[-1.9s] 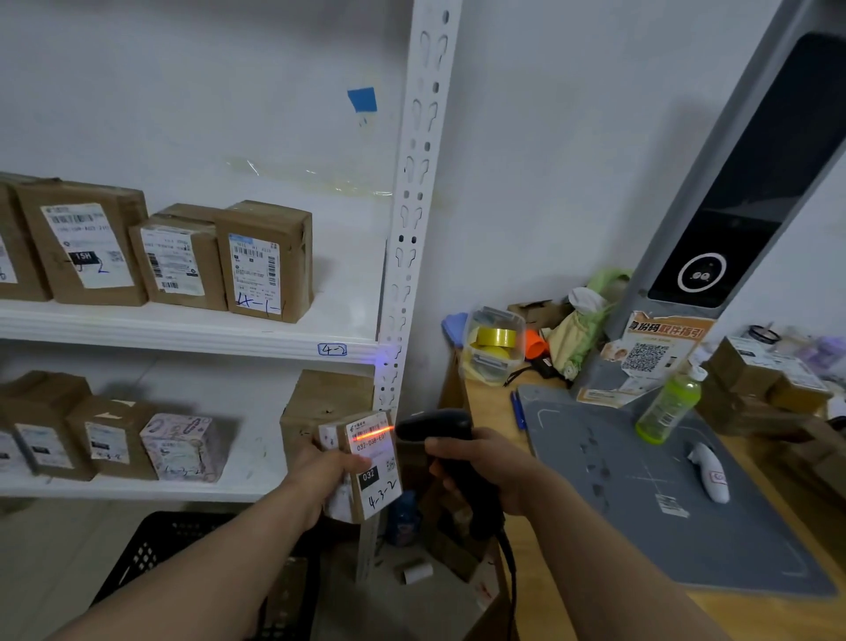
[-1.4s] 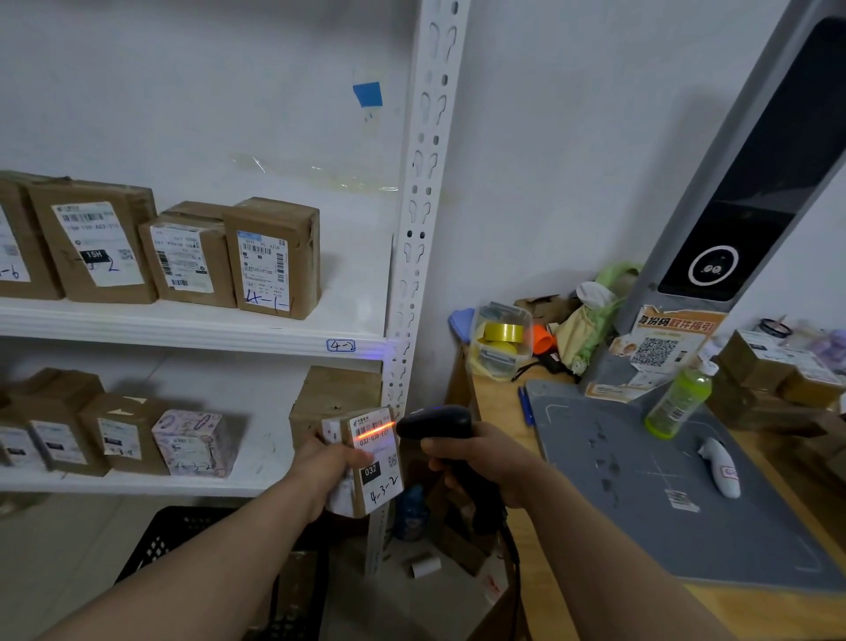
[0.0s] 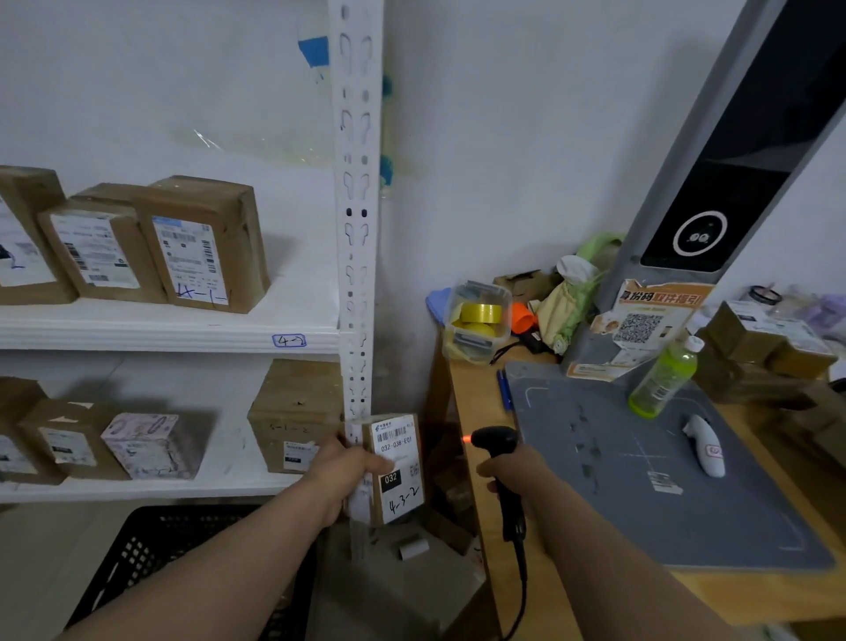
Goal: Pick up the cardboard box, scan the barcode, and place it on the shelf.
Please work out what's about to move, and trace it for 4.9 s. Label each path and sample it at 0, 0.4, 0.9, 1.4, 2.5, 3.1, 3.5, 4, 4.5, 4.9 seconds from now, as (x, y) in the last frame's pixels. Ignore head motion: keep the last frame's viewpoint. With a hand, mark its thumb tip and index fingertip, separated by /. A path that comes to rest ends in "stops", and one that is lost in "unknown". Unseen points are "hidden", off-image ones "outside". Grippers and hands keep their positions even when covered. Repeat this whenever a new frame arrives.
small cardboard box marked 4-3-2: (393, 469) (409, 478) (410, 486) (411, 486) (160, 364) (82, 182) (188, 252) (299, 268) (303, 283) (305, 276)
black handheld barcode scanner: (505, 473) (518, 498) (519, 508) (527, 526) hidden hidden hidden hidden hidden hidden
left hand: (392, 474)/(373, 448) (414, 477)/(397, 445) (417, 484)/(392, 453) (415, 491)/(397, 458) (35, 382)/(68, 301) outside (19, 225)/(57, 148) (144, 221)/(181, 185) (172, 227)/(202, 194) (166, 233)/(195, 196)
right hand: (479, 473)/(491, 460) (501, 490)/(511, 491) (509, 504)/(521, 497) (518, 512)/(544, 493) (53, 312)/(117, 278) outside (97, 211)/(154, 146) (266, 245)/(286, 199) (288, 268)/(298, 209) (297, 271)/(297, 213)

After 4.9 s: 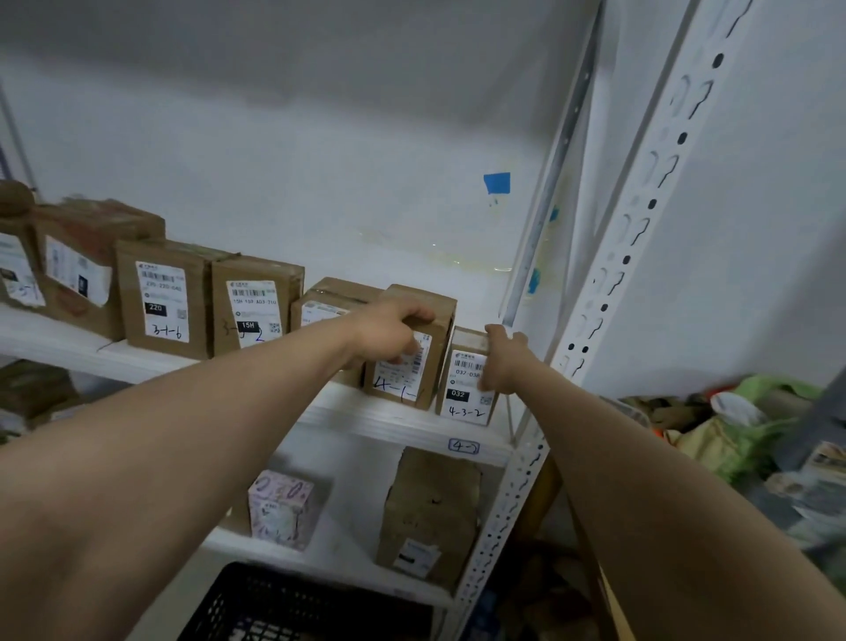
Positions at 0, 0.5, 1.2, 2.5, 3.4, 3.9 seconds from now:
left hand: (411, 346)/(433, 314) (383, 405)/(396, 387) (211, 638)/(219, 626) outside outside outside
right hand: (488, 384)/(490, 328) (473, 382)/(473, 361) (316, 638)/(314, 632) outside outside outside

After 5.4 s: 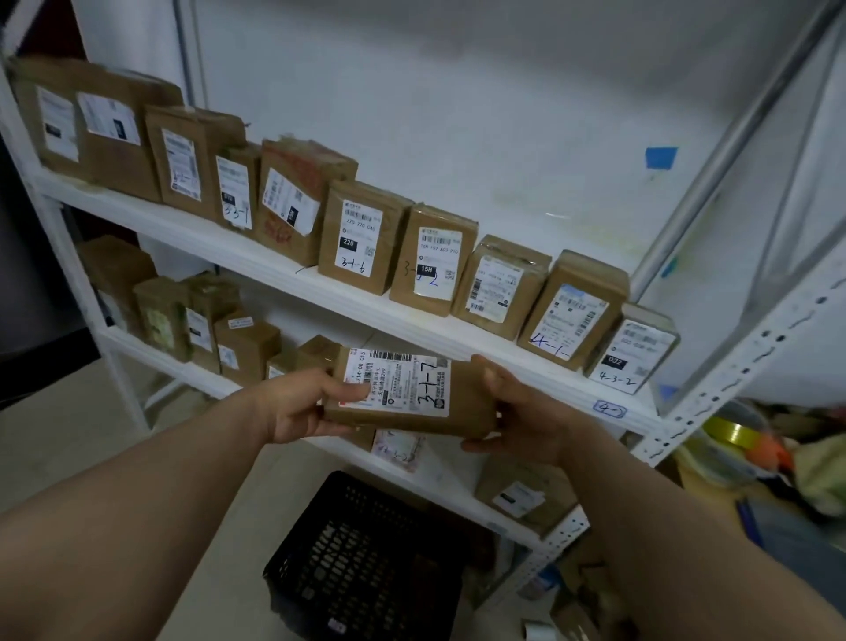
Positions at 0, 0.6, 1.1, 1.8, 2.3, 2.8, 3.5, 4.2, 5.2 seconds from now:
long cardboard box marked 3-1-7: (412, 393) (528, 439) (682, 486) (754, 590) (761, 629) (704, 609) (746, 630) (671, 563) (645, 556)
left hand: (367, 398)/(374, 391) (502, 393)/(502, 381) (689, 496)/(656, 448) (787, 626)/(725, 563) outside/(752, 617) (733, 632)/(701, 592) (772, 639)/(742, 610) (701, 558)/(684, 561) (674, 548)/(654, 548)
right hand: (478, 379)/(463, 365) (574, 477)/(556, 445) (706, 547)/(666, 488) outside outside outside outside/(831, 595) outside/(814, 621) (812, 628)/(821, 628)

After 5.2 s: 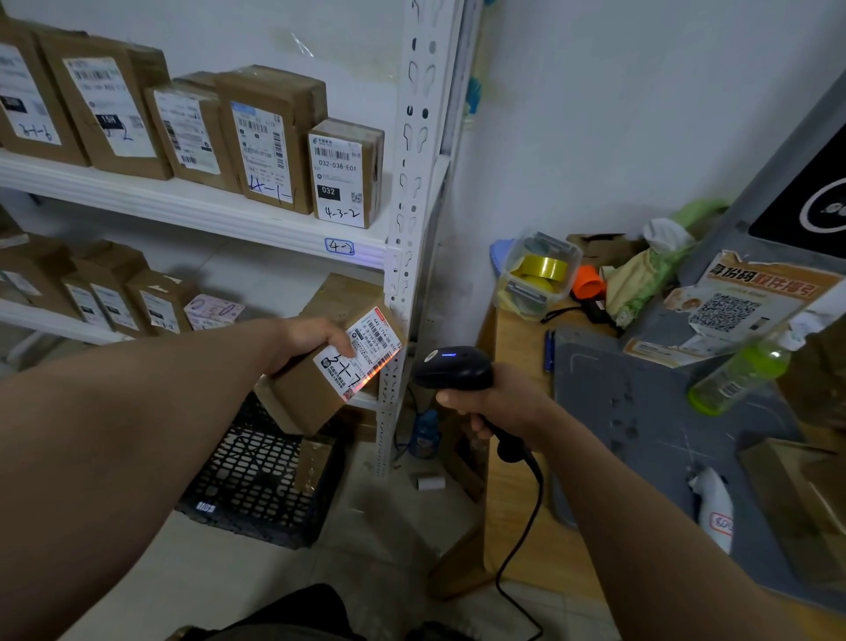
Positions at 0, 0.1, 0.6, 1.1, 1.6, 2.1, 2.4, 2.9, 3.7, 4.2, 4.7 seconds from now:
black handheld barcode scanner: (478, 395) (479, 396) (531, 435) (537, 466) (538, 480) (515, 471) stops
long cardboard box marked 3-1-7: (332, 371) (332, 372) (389, 395) (416, 423) (416, 427) (366, 428) (294, 413) (276, 344) (286, 343) (284, 339) (287, 334)
left hand: (353, 358)/(356, 366) (356, 361)/(358, 368) (397, 393)/(403, 390) (424, 436)/(433, 413) (418, 439)/(428, 419) (350, 441)/(368, 409) (260, 417)/(289, 384) (148, 343)/(161, 338) (145, 365)/(159, 359) (148, 366)/(162, 361) (156, 393)/(164, 390)
right hand: (442, 396)/(449, 395) (443, 397)/(451, 395) (501, 434)/(513, 425) (517, 459)/(527, 459) (515, 457)/(552, 453) (399, 374)/(413, 351) (287, 367)/(304, 334) (237, 326)/(266, 288) (250, 331)/(271, 299) (244, 332)/(270, 293) (239, 362)/(251, 354)

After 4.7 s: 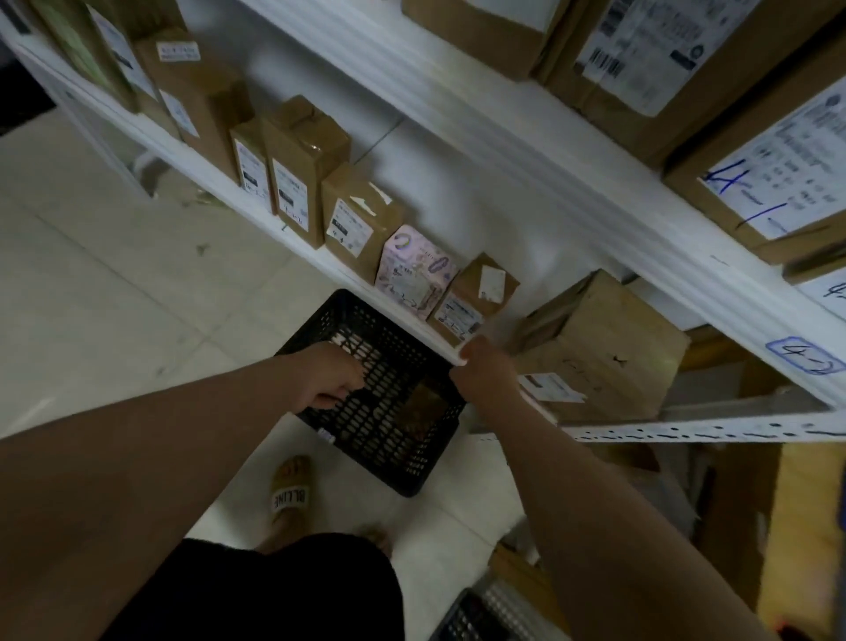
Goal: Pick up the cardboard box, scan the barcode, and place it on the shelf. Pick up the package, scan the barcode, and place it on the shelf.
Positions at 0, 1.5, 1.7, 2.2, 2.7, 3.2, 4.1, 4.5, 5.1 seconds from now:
taped brown package marked 4-2-6: (420, 411) (405, 405) (390, 413) (370, 417) outside outside outside outside outside
left hand: (360, 386)/(365, 379) (399, 376)/(406, 392) (385, 379)/(388, 395) (348, 460)/(357, 435) outside/(333, 574) outside/(479, 632) outside outside/(794, 631) outside/(691, 580)
right hand: (458, 368)/(466, 353) (416, 402)/(418, 402) (404, 397)/(411, 403) (398, 412)/(383, 426) outside/(409, 455) outside outside outside outside

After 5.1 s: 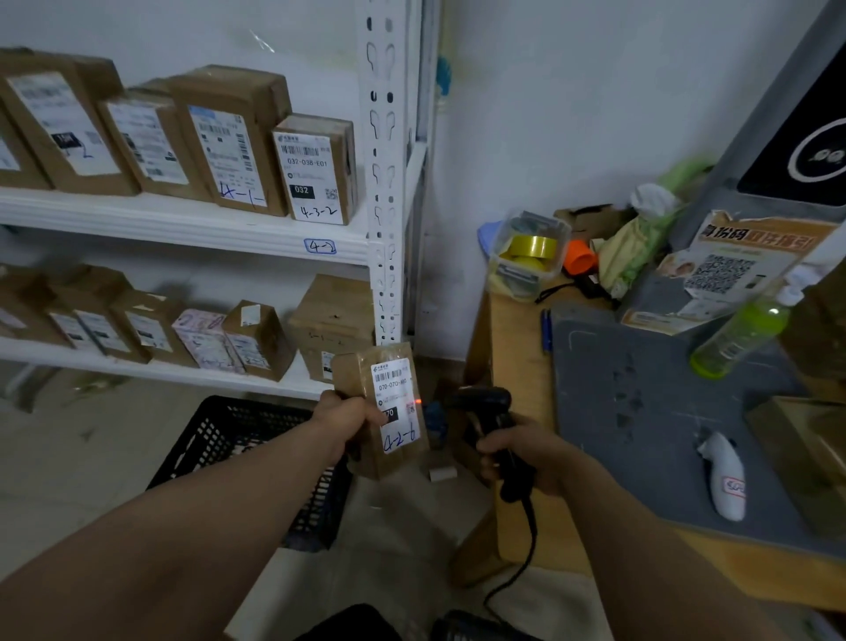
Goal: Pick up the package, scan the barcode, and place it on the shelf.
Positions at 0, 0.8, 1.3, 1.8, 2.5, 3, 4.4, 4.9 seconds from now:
black handheld barcode scanner: (498, 434) (441, 406) (460, 407) (542, 451) (542, 463) (534, 468) hidden hidden
taped brown package marked 4-2-6: (383, 408) (341, 405) (352, 403) (431, 410) (448, 420) (372, 408) (210, 376) (202, 343)
left hand: (387, 424)/(366, 402) (351, 422)/(326, 402) (361, 418)/(336, 398) (433, 426)/(423, 397) (444, 438)/(435, 408) (351, 421)/(364, 389) (161, 389)/(196, 356) (183, 378)/(199, 343)
right hand: (478, 450)/(474, 432) (410, 400)/(415, 409) (430, 403)/(430, 399) (519, 450)/(528, 439) (529, 438)/(554, 419) (404, 352)/(410, 319) (229, 376)/(233, 337) (225, 342)/(201, 308)

